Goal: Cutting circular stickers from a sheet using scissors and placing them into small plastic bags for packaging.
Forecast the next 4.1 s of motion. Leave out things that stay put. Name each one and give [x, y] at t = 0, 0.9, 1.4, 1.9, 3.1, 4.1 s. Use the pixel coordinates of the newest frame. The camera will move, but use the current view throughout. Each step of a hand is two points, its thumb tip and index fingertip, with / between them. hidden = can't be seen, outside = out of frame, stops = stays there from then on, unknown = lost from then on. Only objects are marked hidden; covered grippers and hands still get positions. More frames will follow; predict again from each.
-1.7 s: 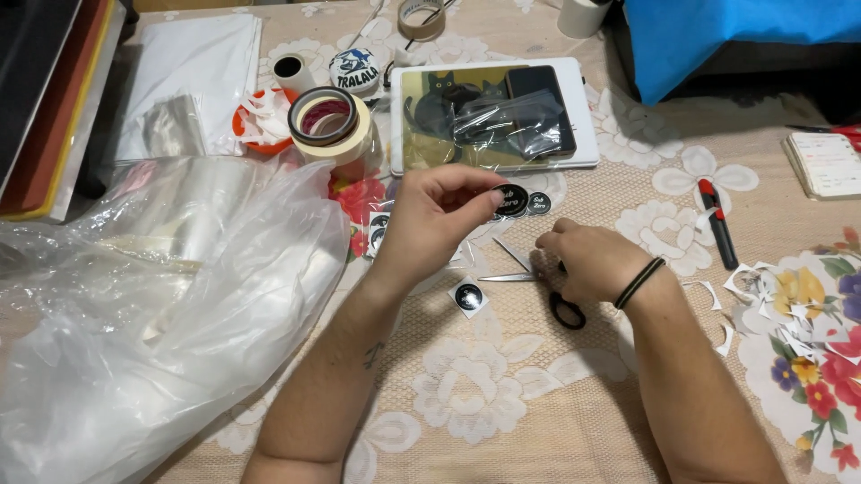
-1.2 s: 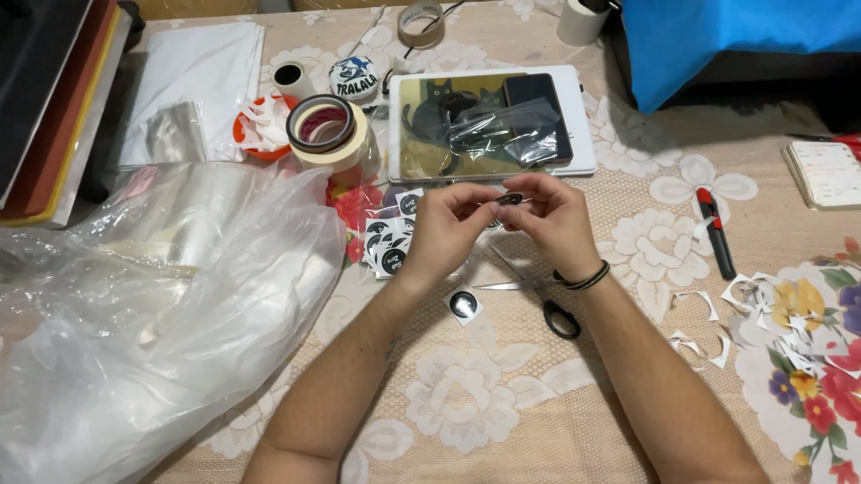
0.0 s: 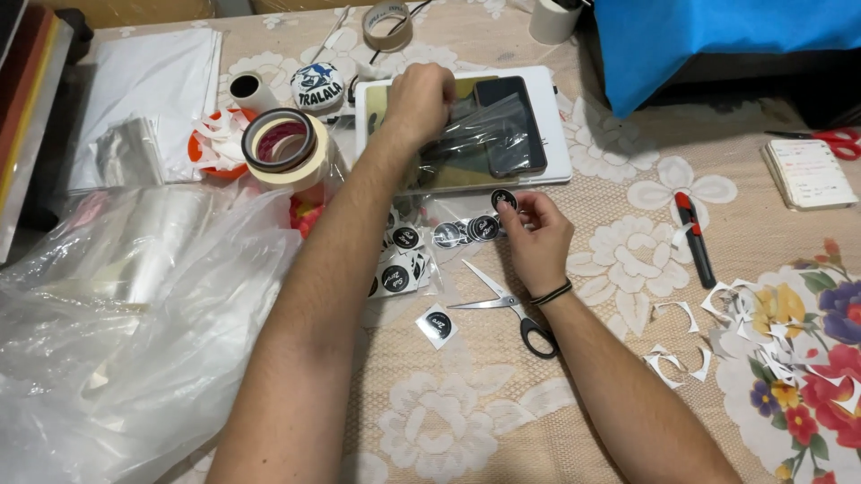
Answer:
round black cut-out sticker: [503, 200] [513, 140] [500, 197] [469, 408] [573, 403] [487, 379]
clear bag of round stickers: [468, 164] [376, 171] [401, 195] [449, 298] [474, 336] [497, 361]
left hand: [444, 103]/[455, 107] [360, 105]/[349, 90] [387, 204]/[365, 205] [409, 369]/[387, 373] [428, 393]/[467, 389] [427, 378]/[391, 408]
right hand: [501, 204]/[508, 203] [516, 135]/[520, 134] [492, 207]/[493, 193] [487, 402]/[474, 393] [586, 399]/[555, 369] [537, 396]/[489, 357]

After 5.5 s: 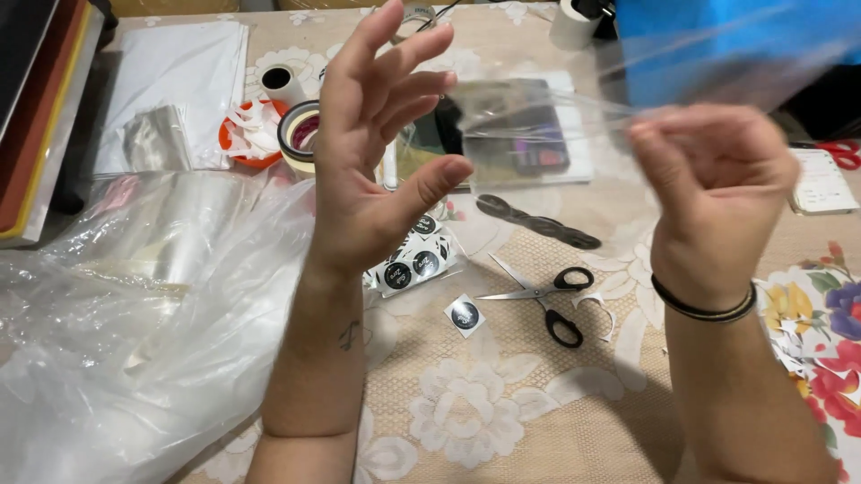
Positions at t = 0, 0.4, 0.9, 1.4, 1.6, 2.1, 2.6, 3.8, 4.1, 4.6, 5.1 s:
black-handled scissors: [535, 293] [535, 293] [535, 293] [535, 293] [535, 293] [533, 293] [541, 305] [606, 274] [626, 264] [564, 306] [541, 307]
clear bag of round stickers: [565, 151] [542, 164] [447, 125] [464, 117] [486, 135] [498, 156] stops
black sticker on square white backing: [464, 315] [464, 315] [464, 315] [464, 315] [464, 315] [464, 315] [467, 315] [530, 274] [547, 253] [516, 270] [511, 274]
left hand: [469, 166]/[392, 19] [484, 173]/[475, 130] [353, 78]/[377, 97] [370, 76]/[399, 87] [421, 106]/[435, 107] [484, 236]/[491, 223] [461, 335]/[469, 298] [530, 280]/[548, 248] [556, 261]/[555, 255] [525, 260]/[528, 255] [527, 261]/[527, 290]
right hand: [609, 157]/[625, 147] [619, 115]/[628, 107] [543, 103]/[552, 76] [529, 137]/[525, 118] [546, 139]/[549, 139] [541, 304]/[540, 263] [577, 320]/[545, 292] [546, 285]/[587, 255] [553, 268]/[602, 251] [519, 341]/[529, 314] [498, 326]/[520, 332]

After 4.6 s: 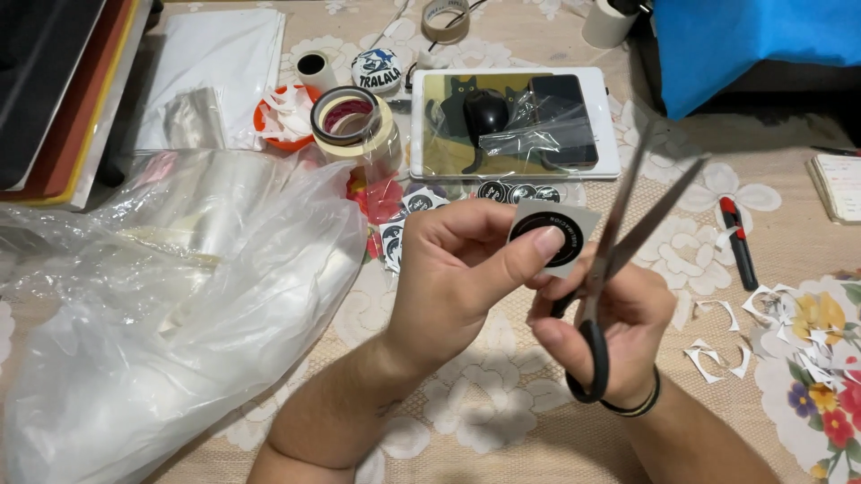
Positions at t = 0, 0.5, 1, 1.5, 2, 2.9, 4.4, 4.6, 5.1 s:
black-handled scissors: [596, 276] [569, 279] [564, 280] [560, 275] [557, 271] [558, 272] [543, 277] stops
black sticker on square white backing: [550, 239] [546, 240] [541, 239] [538, 235] [531, 230] [532, 232] [507, 237] [515, 250] [509, 251]
left hand: [555, 239]/[556, 235] [557, 237]/[555, 267] [555, 236]/[554, 265] [553, 231]/[547, 267] [550, 227]/[546, 260] [552, 230]/[547, 259] [528, 240]/[522, 235] [534, 253]/[536, 244] [530, 255]/[534, 246]
right hand: [542, 321]/[552, 297] [521, 307]/[542, 315] [521, 309]/[542, 314] [518, 303]/[541, 310] [517, 298]/[539, 309] [517, 305]/[538, 308] [520, 311]/[538, 317] [521, 311]/[537, 313] [522, 313]/[546, 319]

